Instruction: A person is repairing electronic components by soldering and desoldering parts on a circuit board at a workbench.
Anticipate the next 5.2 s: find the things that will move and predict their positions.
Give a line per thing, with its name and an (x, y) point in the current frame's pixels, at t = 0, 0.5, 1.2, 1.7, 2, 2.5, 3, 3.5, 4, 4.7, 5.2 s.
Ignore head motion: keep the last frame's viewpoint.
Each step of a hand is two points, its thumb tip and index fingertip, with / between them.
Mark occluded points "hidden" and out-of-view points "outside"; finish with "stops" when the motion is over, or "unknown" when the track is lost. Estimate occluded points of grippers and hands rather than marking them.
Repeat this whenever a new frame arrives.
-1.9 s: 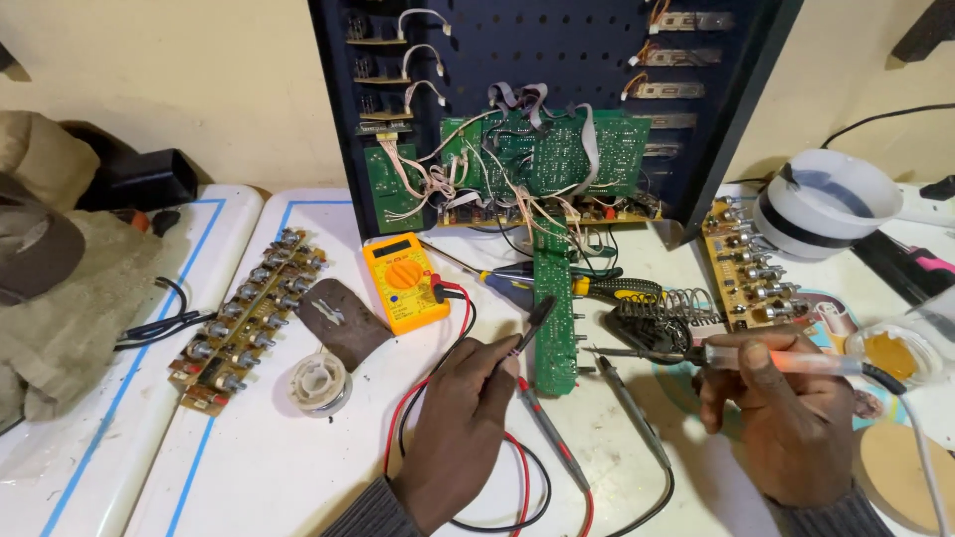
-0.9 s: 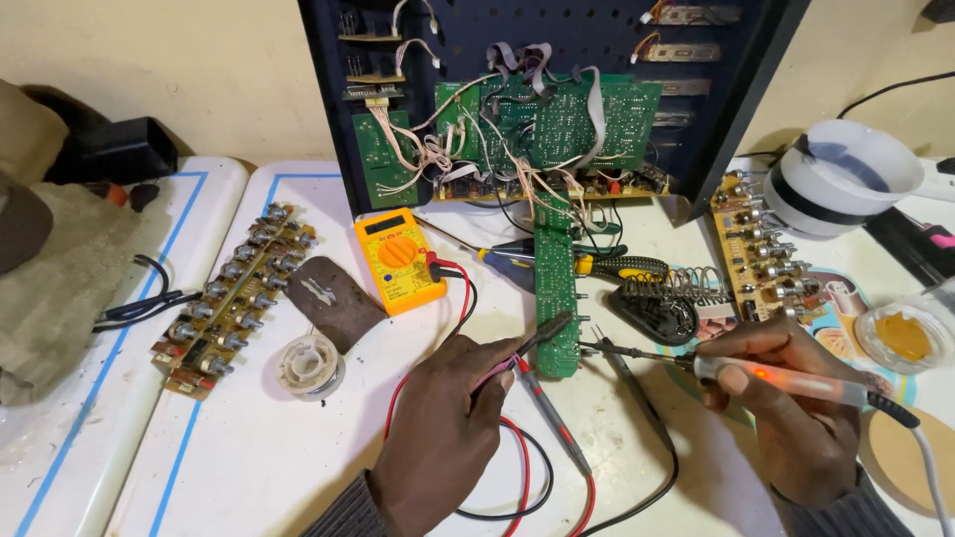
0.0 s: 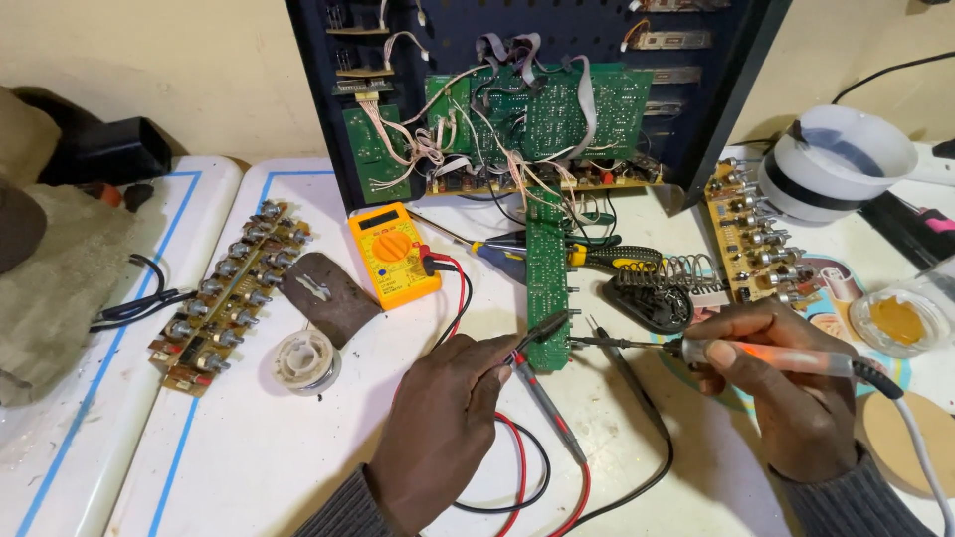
soldering iron with translucent handle: (742, 354) (743, 333) (711, 339) (799, 351) (785, 364) (779, 360) (781, 361) (778, 366) (834, 330) (689, 350) (740, 359)
long green circuit board with potentiometers: (546, 286) (546, 286) (546, 286) (546, 286) (546, 286) (546, 286) (546, 286) (546, 286) (546, 286) (620, 381) (644, 335)
pink and black brush: (513, 352) (521, 342) (577, 440) (550, 369) (537, 358) (533, 355) (533, 355) (538, 355) (574, 355) (517, 340) (524, 318)
left hand: (498, 369)/(526, 335) (487, 383)/(524, 337) (526, 458)/(588, 411) (512, 394)/(553, 364) (509, 383)/(539, 350) (508, 383)/(536, 348) (506, 381)/(536, 348) (510, 390)/(543, 350) (524, 420)/(574, 354) (499, 360)/(486, 303) (541, 402)/(521, 327)
right hand: (723, 349)/(701, 338) (724, 330)/(708, 308) (689, 340)/(674, 317) (792, 347)/(764, 337) (770, 357)/(743, 345) (764, 354)/(742, 343) (765, 356)/(743, 343) (763, 356)/(739, 343) (824, 317)/(819, 323) (640, 382)/(641, 323) (691, 340)/(692, 315)

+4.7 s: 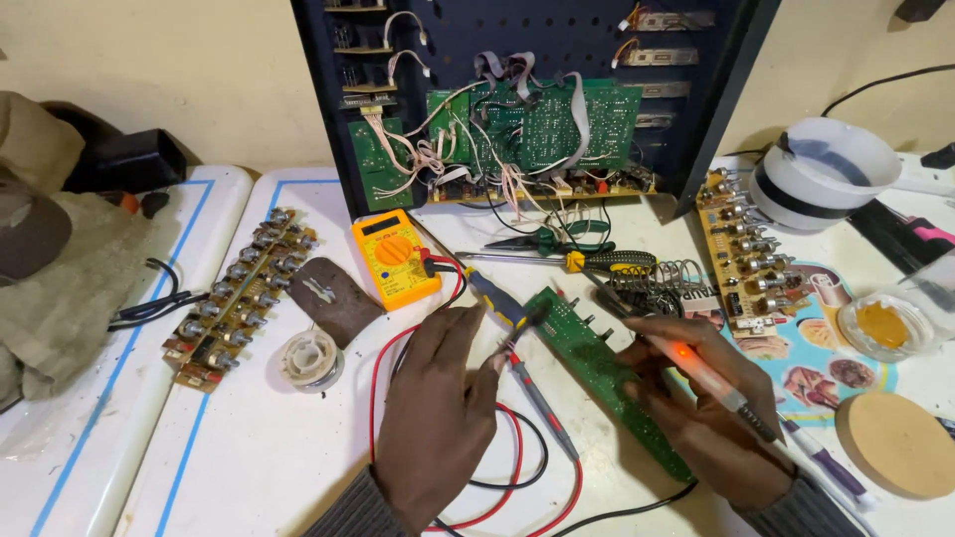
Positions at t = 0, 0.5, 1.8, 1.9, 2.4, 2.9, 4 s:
soldering iron with translucent handle: (675, 351) (716, 356) (633, 284) (629, 298) (624, 301) (681, 336) (649, 353)
long green circuit board with potentiometers: (609, 380) (628, 333) (518, 412) (523, 425) (493, 426) (485, 413) (477, 425)
pink and black brush: (510, 340) (517, 318) hidden hidden (518, 333) stops
left hand: (493, 359)/(482, 305) (533, 400)/(513, 328) (504, 337)/(508, 344) (509, 340)/(535, 310) (489, 329)/(512, 312) (469, 324)/(490, 306) (462, 333)/(488, 320)
right hand: (629, 381)/(629, 325) (672, 339)/(671, 315) (558, 327)/(594, 244) (558, 338)/(583, 252) (607, 317)/(588, 261) (662, 341)/(640, 308) (640, 366)/(623, 332)

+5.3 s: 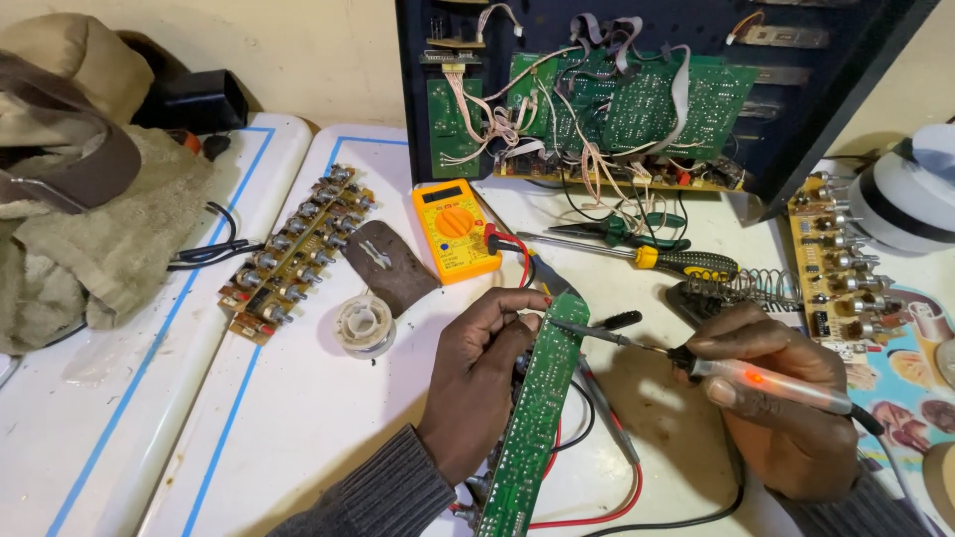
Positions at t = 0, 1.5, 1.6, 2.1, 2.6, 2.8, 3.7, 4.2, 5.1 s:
soldering iron with translucent handle: (739, 373) (739, 374) (739, 375) (736, 379) (740, 372) (741, 368) (739, 356) (838, 311) (906, 345)
long green circuit board with potentiometers: (537, 412) (537, 414) (537, 414) (534, 416) (538, 415) (544, 416) (617, 440) (653, 399) (589, 369)
left hand: (527, 321)/(555, 305) (526, 327)/(556, 301) (526, 326)/(556, 298) (523, 322)/(556, 305) (514, 323)/(559, 301) (550, 360)/(571, 307) (630, 411)/(612, 356) (604, 382)/(659, 369) (563, 354)/(596, 344)
right hand: (721, 393)/(708, 352) (721, 394)/(711, 358) (723, 393)/(711, 359) (717, 398)/(707, 362) (722, 390)/(709, 347) (725, 389)/(712, 349) (675, 373)/(679, 314) (778, 326)/(801, 262) (878, 353)/(876, 325)

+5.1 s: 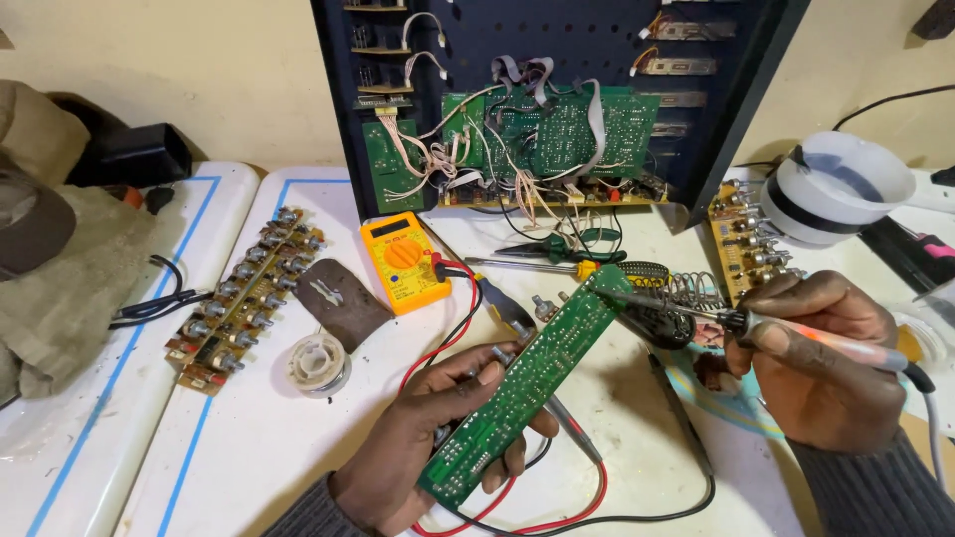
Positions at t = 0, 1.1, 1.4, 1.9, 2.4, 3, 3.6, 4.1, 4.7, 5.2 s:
soldering iron with translucent handle: (791, 331) (803, 323) (795, 324) (780, 335) (773, 335) (778, 328) (619, 377) (581, 375) (630, 362) (631, 360)
long green circuit board with potentiometers: (527, 383) (481, 333) (473, 328) (518, 362) (522, 367) (486, 327) (411, 274) (423, 296) (410, 309) (410, 309)
small metal potentiometer: hidden (513, 381) (513, 381) (513, 381) (513, 381) (513, 381) (513, 381) (525, 380) (540, 377) (551, 393)
left hand: (499, 372)/(534, 359) (460, 386)/(476, 320) (449, 336)/(471, 344) (477, 364)/(521, 373) (483, 372)/(522, 379) (457, 378)/(467, 335) (409, 316)/(405, 290) (442, 351)/(398, 287) (547, 387)/(536, 365) (551, 391)/(551, 389)
right hand: (770, 341)/(767, 316) (784, 323)/(774, 302) (779, 333)/(772, 303) (764, 345)/(756, 311) (753, 345)/(748, 312) (760, 336)/(754, 310) (564, 379)/(554, 338) (549, 387)/(520, 345) (565, 384)/(581, 325) (561, 380)/(576, 327)

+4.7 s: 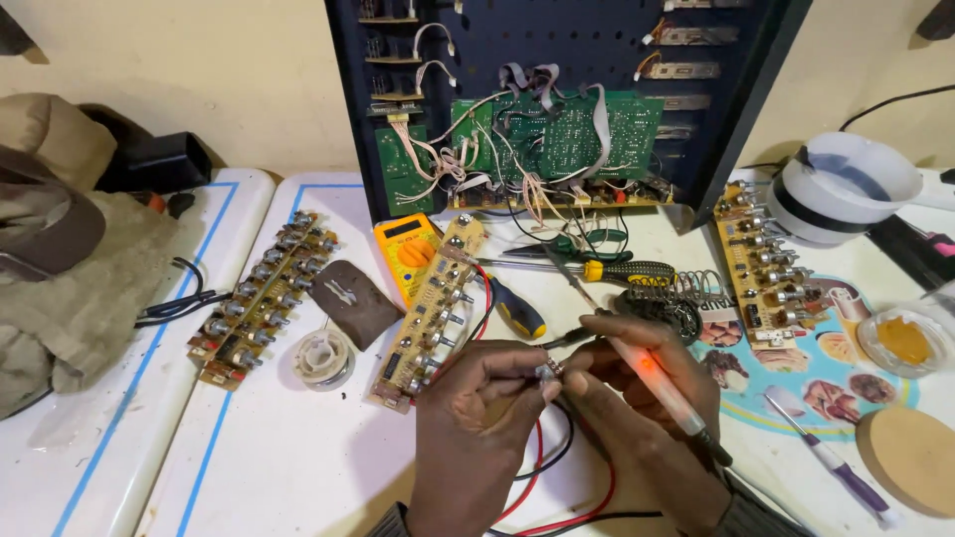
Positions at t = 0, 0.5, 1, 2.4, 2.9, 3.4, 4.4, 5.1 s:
soldering iron with translucent handle: (636, 355) (637, 354) (633, 355) (648, 425) (647, 425) (654, 423) (647, 425) (624, 404)
small metal potentiometer: (548, 371) (558, 386) (565, 393) (479, 337) (478, 337) (475, 336) (477, 334) (554, 389)
left hand: (555, 380)/(544, 359) (559, 383)/(558, 381) (560, 390)/(560, 387) (475, 342)/(477, 338) (479, 342)/(479, 336) (475, 341)/(475, 333) (475, 342)/(475, 332) (533, 402)/(552, 397)
right hand: (572, 376)/(588, 320) (569, 373)/(583, 322) (569, 370)/(583, 324) (621, 421)/(617, 385) (624, 422)/(619, 385) (633, 420)/(630, 386) (629, 421)/(624, 385) (572, 399)/(567, 386)

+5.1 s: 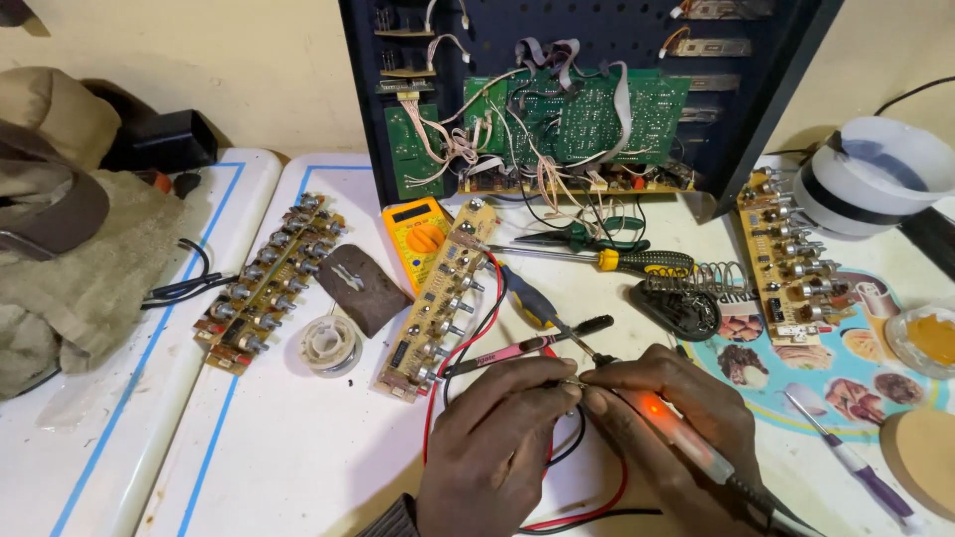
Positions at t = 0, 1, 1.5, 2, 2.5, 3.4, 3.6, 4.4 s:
soldering iron with translucent handle: (648, 404) (670, 379) (672, 377) (696, 382) (666, 407) (728, 362) (717, 370) (725, 363)
long green circuit board with potentiometers: (439, 297) (439, 297) (412, 260) (606, 384) (592, 388) (509, 376) (518, 393) (513, 385)
small metal potentiometer: (575, 386) (601, 362) hidden hidden hidden (637, 332) stops
left hand: (552, 400)/(573, 396) (511, 347)/(507, 312) (416, 305)/(392, 245) (580, 417)/(568, 343) (543, 367)/(555, 352) (480, 324)/(487, 285) (500, 331)/(502, 291) (490, 335)/(496, 303)
right hand: (593, 397)/(587, 383) (602, 361)/(611, 354) (630, 364)/(620, 333) (606, 405)/(641, 315) (569, 420)/(611, 330) (731, 363)/(690, 305) (686, 361)/(651, 326) (727, 353)/(690, 331)

